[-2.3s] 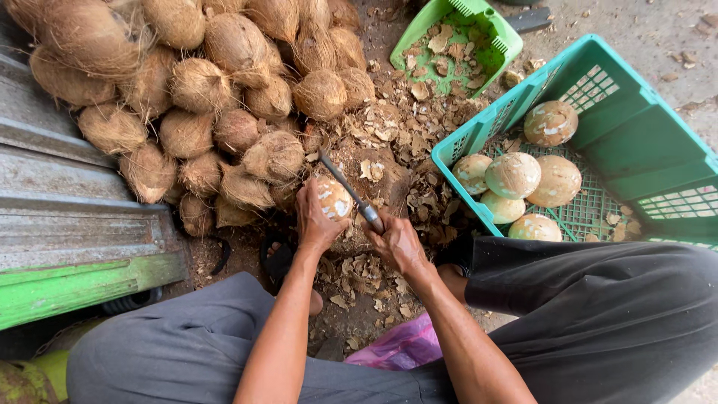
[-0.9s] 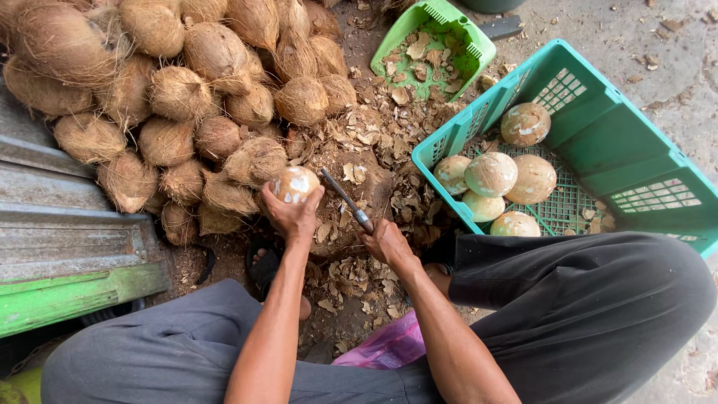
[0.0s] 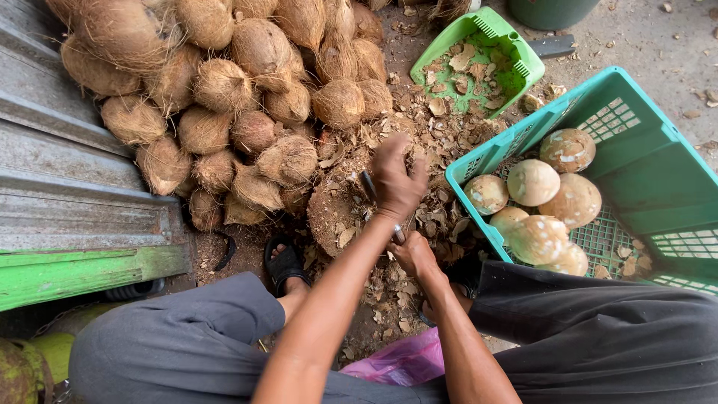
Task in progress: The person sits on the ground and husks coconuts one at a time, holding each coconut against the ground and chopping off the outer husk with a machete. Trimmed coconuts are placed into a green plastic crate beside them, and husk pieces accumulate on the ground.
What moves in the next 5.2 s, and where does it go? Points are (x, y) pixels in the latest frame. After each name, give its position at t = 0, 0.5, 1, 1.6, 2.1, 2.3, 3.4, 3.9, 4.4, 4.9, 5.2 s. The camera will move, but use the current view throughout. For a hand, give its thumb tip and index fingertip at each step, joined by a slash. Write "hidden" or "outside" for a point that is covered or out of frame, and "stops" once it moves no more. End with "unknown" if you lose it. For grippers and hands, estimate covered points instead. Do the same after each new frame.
machete with wooden handle: (392, 224) (398, 233) (385, 229) (475, 183) (426, 199) (462, 181) (445, 172) (445, 185) (409, 221) (403, 212) (400, 210)
brown fibrous coconut: (287, 160) (296, 169) (294, 176) (235, 154) (251, 148) (265, 147) (348, 208) (350, 208) (346, 205) (347, 202) (343, 197)
left hand: (417, 154)/(408, 138) (314, 191)/(315, 138) (298, 195)/(298, 147) (266, 161)/(219, 137) (276, 142)/(223, 133) (292, 148)/(236, 129) (337, 188)/(328, 182) (334, 189)/(333, 192) (333, 187)/(326, 184) (340, 185)/(326, 184) (373, 201)/(350, 157)
right hand: (385, 244)/(402, 253) (388, 248)/(400, 265) (379, 249)/(384, 261) (450, 191)/(457, 208) (425, 223)/(436, 228) (438, 199)/(447, 210) (421, 206)/(423, 210) (409, 219)/(413, 238) (390, 231)/(394, 243) stops

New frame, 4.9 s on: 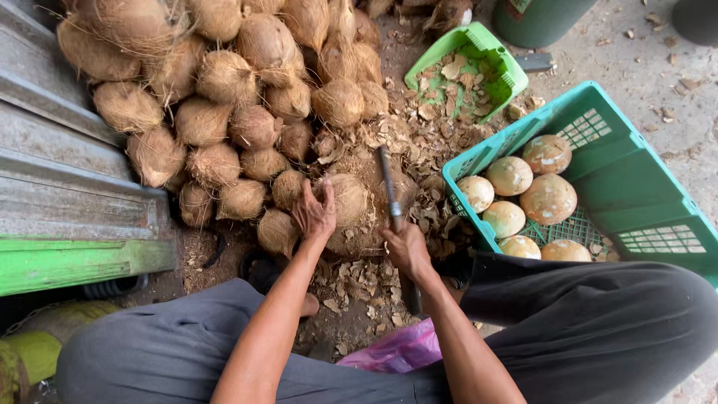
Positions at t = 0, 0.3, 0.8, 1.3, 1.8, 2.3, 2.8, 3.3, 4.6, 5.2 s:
machete with wooden handle: (395, 211) (391, 209) (396, 207) (382, 218) (380, 225) (382, 216) (440, 160) (430, 173) (389, 221) (436, 170)
left hand: (333, 184)/(318, 183) (365, 200)/(343, 158) (342, 178)/(311, 172) (327, 170)/(310, 183) (331, 170)/(319, 181) (336, 172)/(308, 173) (343, 176)/(320, 167) (326, 177)/(322, 179) (330, 169)/(321, 176) (326, 168)/(323, 178)
right hand: (382, 232)/(387, 244) (384, 232)/(390, 243) (383, 225)/(394, 239) (373, 234)/(381, 246) (371, 233)/(381, 247) (372, 238)/(381, 248) (415, 196)/(420, 192) (407, 204)/(415, 222) (409, 228)/(414, 229) (409, 203)/(416, 220)

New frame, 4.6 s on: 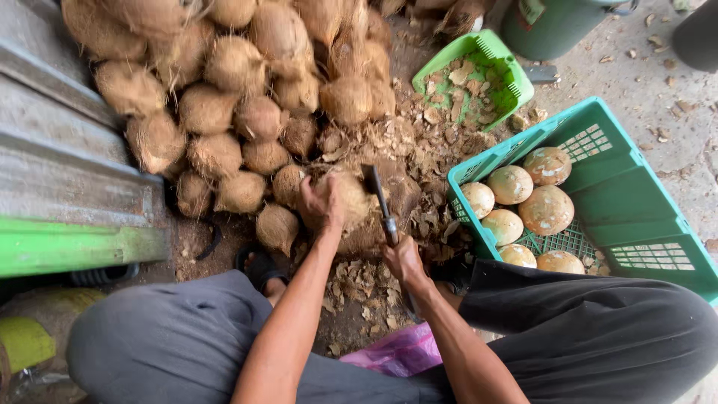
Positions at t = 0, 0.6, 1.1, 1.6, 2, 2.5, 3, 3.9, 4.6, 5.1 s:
machete with wooden handle: (388, 223) (440, 174) (444, 179) (389, 219) (382, 229) (378, 226) (383, 221) (371, 208) stops
brown fibrous coconut: (342, 200) (350, 197) (349, 200) (345, 204) (343, 200) (336, 209) (333, 210) (326, 218) (331, 204) (332, 206)
left hand: (333, 168)/(323, 175) (328, 167)/(325, 177) (333, 177)/(325, 175) (346, 173)/(327, 178) (334, 173)/(322, 179) (327, 179)/(318, 181) (322, 186)/(315, 187) (314, 200)/(303, 186) (353, 191)/(320, 180) (352, 197)/(330, 178)
right hand: (408, 232)/(413, 233) (412, 206)/(418, 225) (411, 211)/(408, 215) (385, 236)/(388, 247) (374, 239)/(385, 248) (371, 240)/(379, 250) (375, 241)/(386, 249) (349, 222)/(359, 214) (359, 246)/(353, 250) (439, 265)/(433, 249)

